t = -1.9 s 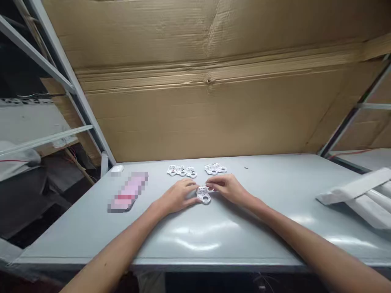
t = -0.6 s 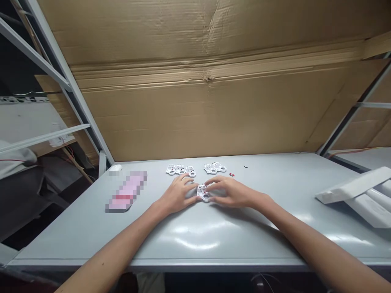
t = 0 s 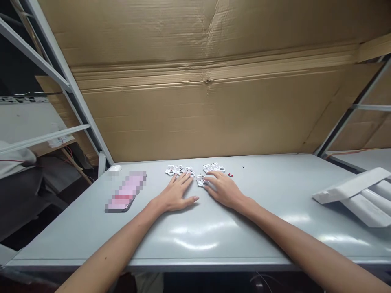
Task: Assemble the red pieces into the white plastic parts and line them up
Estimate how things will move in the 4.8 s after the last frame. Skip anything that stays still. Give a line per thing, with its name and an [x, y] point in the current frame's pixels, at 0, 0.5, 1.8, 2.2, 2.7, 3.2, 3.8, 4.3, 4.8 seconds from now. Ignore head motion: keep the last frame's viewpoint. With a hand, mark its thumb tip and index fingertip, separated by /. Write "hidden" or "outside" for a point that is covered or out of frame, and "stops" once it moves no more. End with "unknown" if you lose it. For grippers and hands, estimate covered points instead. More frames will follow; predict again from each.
white plastic part: [201, 181] [200, 175] [200, 172] stops
white plastic part: [208, 168] [208, 168] [214, 176] [201, 186] stops
small red piece: [230, 174] [230, 174] [230, 174] [230, 174] [230, 174] [230, 173] [213, 173] [207, 177] [211, 176]
left hand: [199, 199]/[196, 178] [199, 199]/[197, 179] [196, 196]/[197, 190] [197, 195]/[197, 181] [199, 202]/[202, 188] [199, 201]/[202, 189] stops
right hand: [206, 185]/[203, 180] [200, 199]/[196, 185] [214, 182]/[212, 178] [205, 194]/[198, 179] [231, 176]/[233, 178] [226, 176]/[229, 177] [213, 171]/[211, 172] [209, 176]/[206, 178] [213, 177]/[208, 177]

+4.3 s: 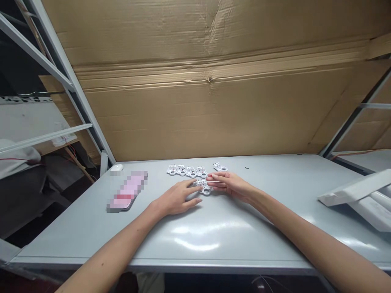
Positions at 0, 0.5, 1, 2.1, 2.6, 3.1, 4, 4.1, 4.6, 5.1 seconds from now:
white plastic part: [203, 187] [204, 188] [207, 188] [207, 188] [213, 174] [212, 173] stops
white plastic part: [220, 167] [220, 167] [220, 167] [220, 167] [220, 167] [220, 167] [218, 167] [221, 169] [224, 172] [203, 188]
left hand: [200, 200]/[204, 190] [201, 204]/[205, 191] [203, 212]/[210, 197] [202, 209]/[206, 188] [203, 210]/[205, 191] [203, 209]/[206, 192] [203, 207]/[205, 194] [202, 206]/[203, 193] [201, 205]/[200, 193] [201, 205]/[201, 185]
right hand: [210, 176]/[208, 178] [215, 177]/[210, 177] [211, 186]/[206, 189] [211, 195]/[206, 191] [217, 180]/[213, 177] [215, 183]/[212, 183] [222, 178]/[218, 170] [224, 177]/[220, 173] [225, 176]/[221, 169] [206, 192]/[202, 183]

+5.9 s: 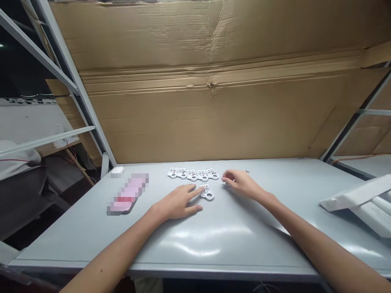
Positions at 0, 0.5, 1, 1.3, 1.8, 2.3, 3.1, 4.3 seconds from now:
white plastic part: [207, 192] [207, 193] [207, 193] [208, 192] [207, 192] [208, 191] [208, 192] [221, 172]
small red piece: [225, 179] [213, 181] [211, 182] [210, 181] hidden hidden hidden hidden
left hand: [201, 208]/[205, 189] [201, 208]/[205, 189] [201, 209]/[205, 188] [201, 207]/[206, 190] [201, 214]/[211, 200] [201, 216]/[212, 200] [190, 190]/[186, 178] [189, 188]/[187, 180]
right hand: [224, 179]/[224, 184] [211, 181]/[208, 180] [211, 179]/[210, 183] [211, 179]/[209, 182] [211, 184]/[210, 186] [209, 192]/[204, 193] [209, 199]/[201, 188] [216, 187]/[215, 178]

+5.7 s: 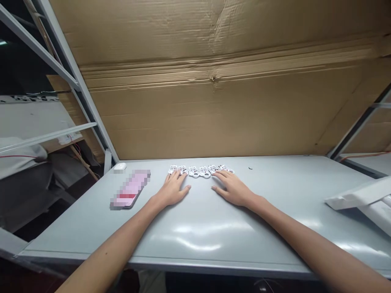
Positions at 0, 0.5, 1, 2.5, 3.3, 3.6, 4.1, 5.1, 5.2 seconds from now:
white plastic part: [173, 168] [173, 168] [173, 168] [175, 170] [184, 174] [199, 188] [204, 193] stops
left hand: [190, 186]/[187, 174] [190, 187]/[188, 176] [193, 187]/[191, 175] [175, 175]/[176, 168] [188, 181]/[187, 167] [201, 199]/[201, 182] [203, 199]/[203, 191] stops
right hand: [213, 186]/[210, 177] [217, 180]/[216, 171] [214, 183]/[211, 172] [210, 197]/[207, 192] [210, 196]/[205, 188] [209, 190]/[207, 187] [208, 189]/[206, 194] [214, 177]/[214, 179] [213, 177]/[213, 178]

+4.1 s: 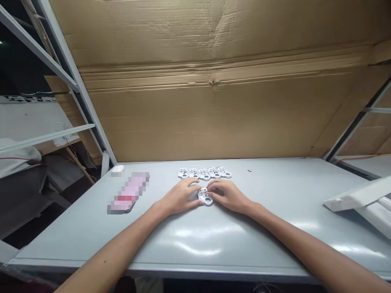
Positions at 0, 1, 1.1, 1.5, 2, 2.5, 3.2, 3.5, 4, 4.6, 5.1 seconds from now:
white plastic part: [205, 196] [206, 196] [206, 197] [206, 196] [205, 197] [205, 197] [206, 199] [201, 198] [176, 177] [173, 172] [174, 171]
small red piece: hidden [212, 181] [212, 181] [215, 175] hidden hidden [236, 177] stops
left hand: [203, 202]/[204, 194] [203, 202]/[204, 193] [203, 202]/[204, 193] [203, 202]/[205, 191] [202, 202]/[205, 192] [204, 203]/[205, 193] [209, 218]/[214, 202] [205, 205]/[208, 206] [177, 181]/[183, 173] [185, 188]/[179, 175] [190, 189]/[190, 180]
right hand: [209, 192]/[207, 197] [214, 179]/[214, 181] [214, 179]/[214, 181] [218, 172]/[215, 173] [227, 170]/[222, 166] [219, 175]/[214, 170] [239, 175]/[234, 175] [220, 185]/[213, 180] [214, 195]/[210, 196] stops

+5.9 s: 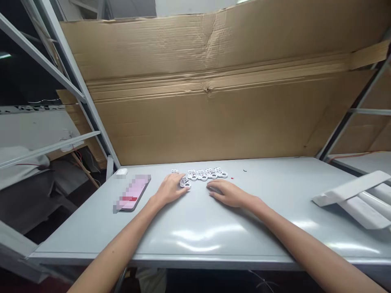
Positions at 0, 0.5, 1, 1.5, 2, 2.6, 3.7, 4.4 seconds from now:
white plastic part: [185, 182] [196, 187] [197, 186] [198, 186] [200, 188] [182, 173] stops
white plastic part: [192, 175] [192, 175] [192, 175] [192, 175] [192, 175] [192, 175] [194, 180] [200, 188]
small red piece: hidden hidden hidden hidden [214, 175] [215, 171] [226, 176] [226, 176]
left hand: [189, 188]/[187, 176] [199, 194]/[200, 175] [202, 197]/[201, 175] [203, 196]/[199, 185] [204, 199]/[203, 183] [186, 180]/[183, 170] [195, 189]/[199, 182] [202, 194]/[201, 187]
right hand: [210, 193]/[207, 193] [209, 188]/[205, 186] [203, 189]/[199, 191] [203, 185]/[200, 189] [216, 176]/[215, 172] [219, 172]/[216, 168] [206, 189]/[201, 190] [205, 190]/[202, 191]

